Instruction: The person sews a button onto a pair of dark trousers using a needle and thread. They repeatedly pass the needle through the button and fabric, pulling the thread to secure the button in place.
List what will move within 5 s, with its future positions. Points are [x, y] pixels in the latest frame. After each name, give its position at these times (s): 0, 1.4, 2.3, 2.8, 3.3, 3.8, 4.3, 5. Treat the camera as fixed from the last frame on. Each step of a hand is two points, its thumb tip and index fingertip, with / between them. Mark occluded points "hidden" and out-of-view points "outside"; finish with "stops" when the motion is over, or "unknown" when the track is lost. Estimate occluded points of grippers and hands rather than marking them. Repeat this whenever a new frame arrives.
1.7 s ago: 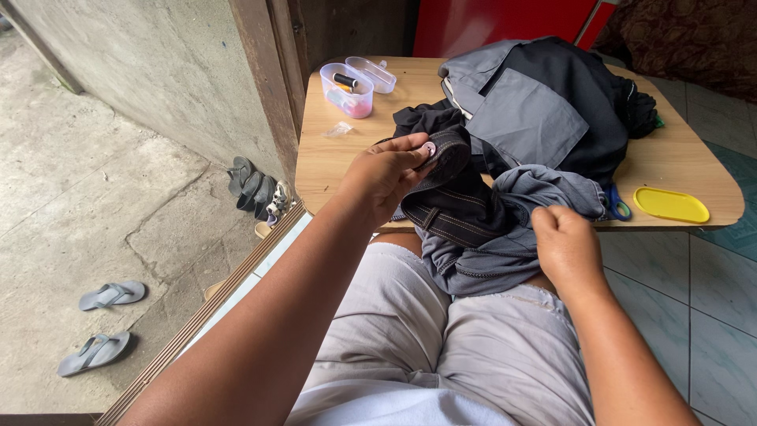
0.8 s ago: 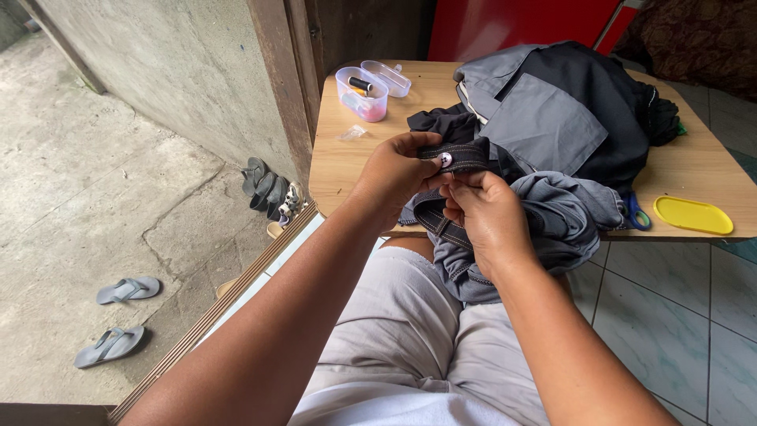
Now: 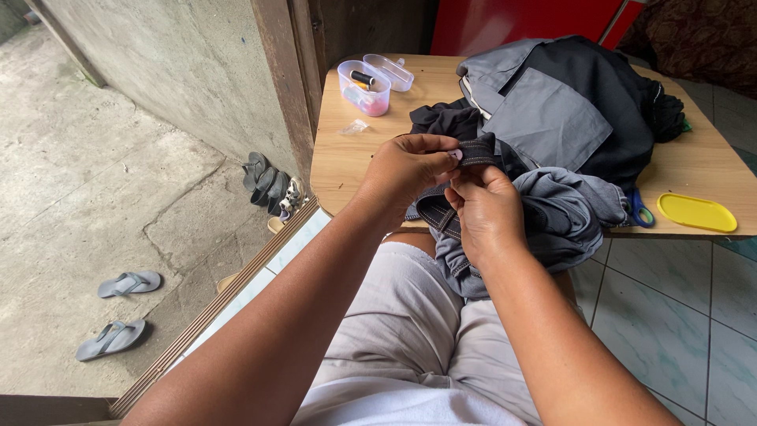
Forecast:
left hand: [456, 157]/[457, 146] [457, 161]/[454, 152] [456, 160]/[453, 151] [447, 156]/[452, 154] [439, 151]/[438, 146] [440, 153]/[438, 149] [446, 161]/[446, 150] [450, 167]/[451, 152]

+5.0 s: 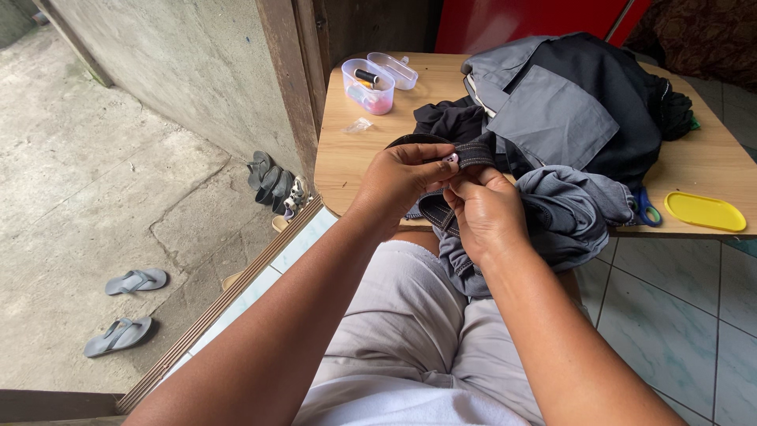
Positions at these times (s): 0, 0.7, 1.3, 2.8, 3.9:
dark denim trousers: [447, 192] [449, 194] [459, 208] [473, 196] [468, 204]
sewing needle with thread: hidden hidden [456, 155] [605, 177] [552, 157]
right hand: [451, 174]/[451, 161] [456, 185]/[462, 170] [463, 154]/[468, 150] [655, 145]/[641, 146] [555, 162]/[559, 153]

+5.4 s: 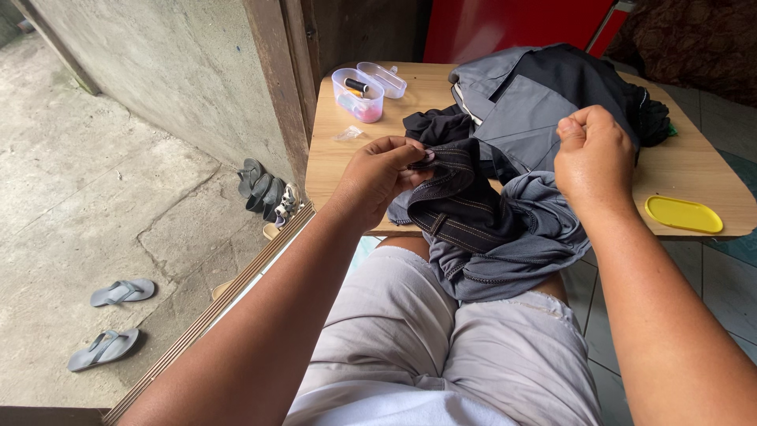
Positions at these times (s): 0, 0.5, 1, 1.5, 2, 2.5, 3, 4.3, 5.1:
dark denim trousers: [458, 201] [457, 201] [455, 205] [449, 206] [448, 205] [445, 207] [441, 209] [445, 213] [447, 207]
sewing needle with thread: [565, 123] [558, 148] [446, 155] [444, 159] [441, 156] [437, 160] [429, 169] [427, 164] [427, 149]
left hand: [418, 147]/[419, 149] [425, 149]/[432, 153] [424, 151]/[436, 151] [425, 154]/[428, 146] [426, 155]/[422, 150] [427, 162]/[423, 155] [421, 166]/[421, 156] [418, 163]/[416, 150] [409, 153]/[410, 148]
right hand: [564, 120]/[569, 130] [560, 145]/[563, 152] [452, 153]/[458, 153] [454, 162]/[451, 153] [448, 152]/[449, 151] [442, 157]/[442, 156] [438, 164]/[435, 168] [435, 167]/[436, 157] [431, 142]/[447, 119]

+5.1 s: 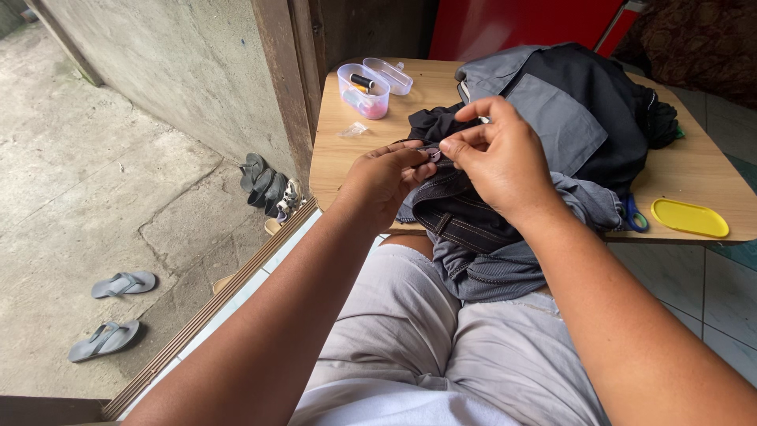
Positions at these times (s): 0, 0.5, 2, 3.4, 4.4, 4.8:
dark denim trousers: [457, 207] [456, 207] [458, 187] [459, 192] [445, 185] [463, 194]
small pink button: [433, 154] [433, 154] [451, 143] [419, 120] stops
sewing needle with thread: [439, 148] [438, 150] [446, 159] [540, 176] [461, 184] [592, 200]
left hand: [419, 152]/[420, 147] [417, 150]/[418, 144] [435, 138]/[441, 130] [408, 126]/[405, 120] stops
right hand: [444, 141]/[460, 118] [445, 143]/[465, 125] [454, 161]/[446, 155] [539, 195]/[548, 193] [467, 179]/[469, 182] [590, 197]/[585, 208]

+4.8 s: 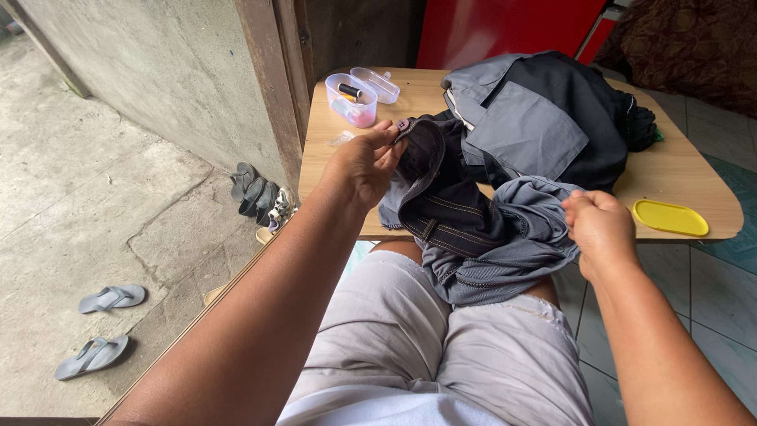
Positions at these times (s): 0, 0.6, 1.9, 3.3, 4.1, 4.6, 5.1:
dark denim trousers: [447, 195] [449, 195] [430, 193] stops
small pink button: [403, 124] [410, 130] [432, 149] stops
sewing needle with thread: [571, 198] [579, 208] [434, 169] hidden hidden hidden hidden
left hand: [389, 130]/[389, 124] [398, 139]/[402, 121] [424, 153]/[425, 142] [428, 154]/[429, 145] stops
right hand: [570, 196]/[565, 206] [582, 206]/[577, 210] [433, 167]/[431, 160] stops

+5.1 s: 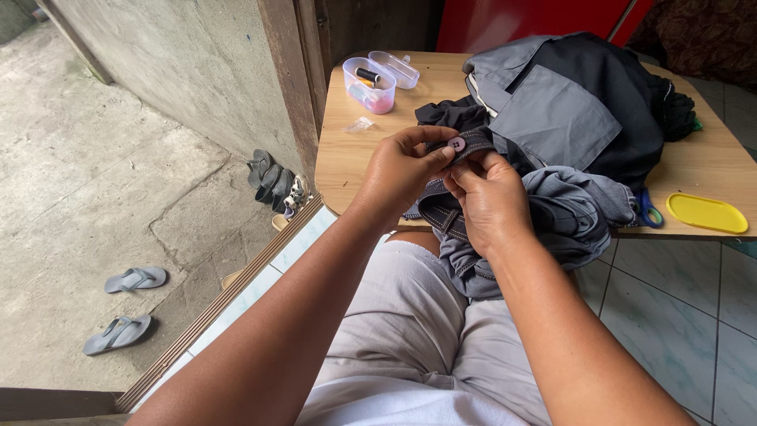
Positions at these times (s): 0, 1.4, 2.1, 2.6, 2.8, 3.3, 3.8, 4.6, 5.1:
left hand: [451, 152]/[454, 139] [446, 153]/[448, 143] [446, 151]/[446, 144] [442, 154]/[446, 145] [440, 149]/[446, 144] [435, 149]/[443, 144] [446, 157]/[452, 150] [429, 150]/[436, 148] [431, 149]/[440, 149]
right hand: [452, 160]/[451, 152] [447, 162]/[446, 156] [449, 161]/[448, 156] [456, 163]/[455, 159] [455, 156]/[453, 157] [447, 162]/[443, 155] [452, 160]/[447, 166] [440, 164]/[435, 157] [442, 163]/[435, 165]

